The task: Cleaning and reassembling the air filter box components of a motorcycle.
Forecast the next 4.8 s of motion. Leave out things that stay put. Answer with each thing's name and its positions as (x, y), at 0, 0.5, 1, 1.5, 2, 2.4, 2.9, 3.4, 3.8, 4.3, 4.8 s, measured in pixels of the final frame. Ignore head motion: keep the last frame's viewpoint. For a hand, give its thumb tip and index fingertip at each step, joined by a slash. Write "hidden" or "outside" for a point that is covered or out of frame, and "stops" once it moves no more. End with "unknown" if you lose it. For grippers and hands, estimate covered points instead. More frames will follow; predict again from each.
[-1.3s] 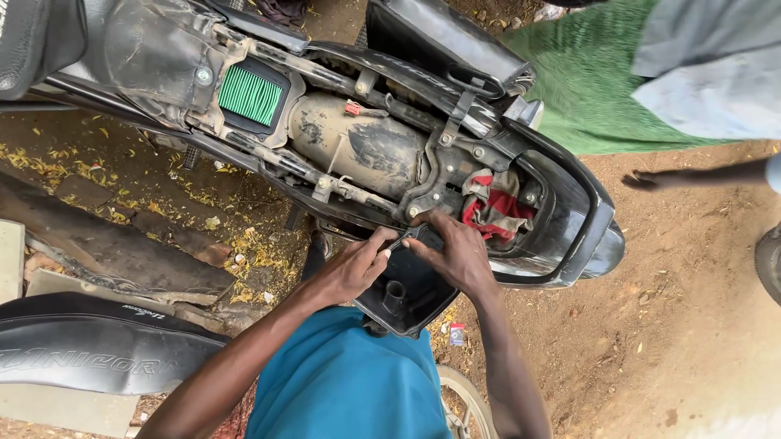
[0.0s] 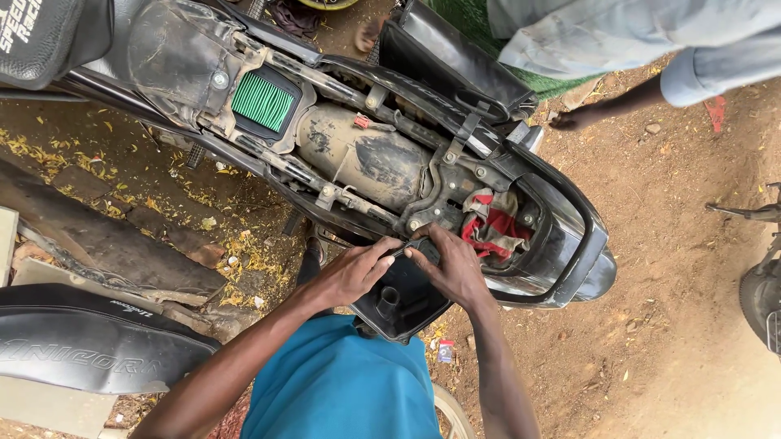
black plastic air filter box cover: (402, 293) (400, 294) (397, 289) (386, 240) (385, 243) (380, 246) (374, 252) (373, 252) (374, 248) (372, 246) (366, 222)
left hand: (392, 259)/(399, 241) (389, 259)/(397, 242) (384, 254)/(391, 239) (363, 219)/(367, 204) (350, 222)/(356, 204) (347, 225)/(352, 206) (347, 231)/(353, 212) (347, 230)/(354, 213) (346, 230)/(351, 214) (344, 227)/(349, 211) (330, 207)/(332, 195)
right hand: (406, 254)/(420, 236) (403, 255)/(419, 237) (396, 246)/(411, 229) (395, 224)/(395, 208) (371, 232)/(367, 207) (377, 241)/(365, 212) (380, 232)/(366, 216) (380, 229)/(365, 217) (378, 232)/(362, 214) (378, 241)/(361, 216) (390, 238)/(407, 212)

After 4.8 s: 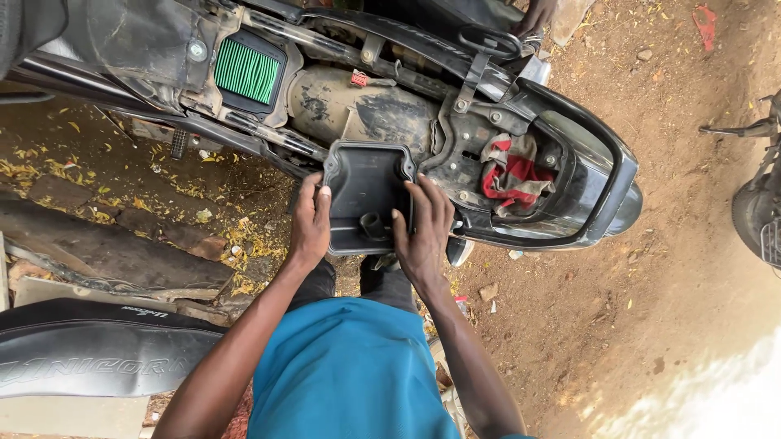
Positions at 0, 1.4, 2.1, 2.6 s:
black plastic air filter box cover: (369, 199) (352, 187) (356, 189) (364, 199)
left hand: (327, 189)/(327, 176) (308, 172)/(316, 162) (310, 178)/(322, 162) (326, 189)/(339, 174)
right hand: (396, 212)/(411, 183) (379, 215)/(392, 195) (383, 213)/(415, 186) (349, 201)/(344, 168)

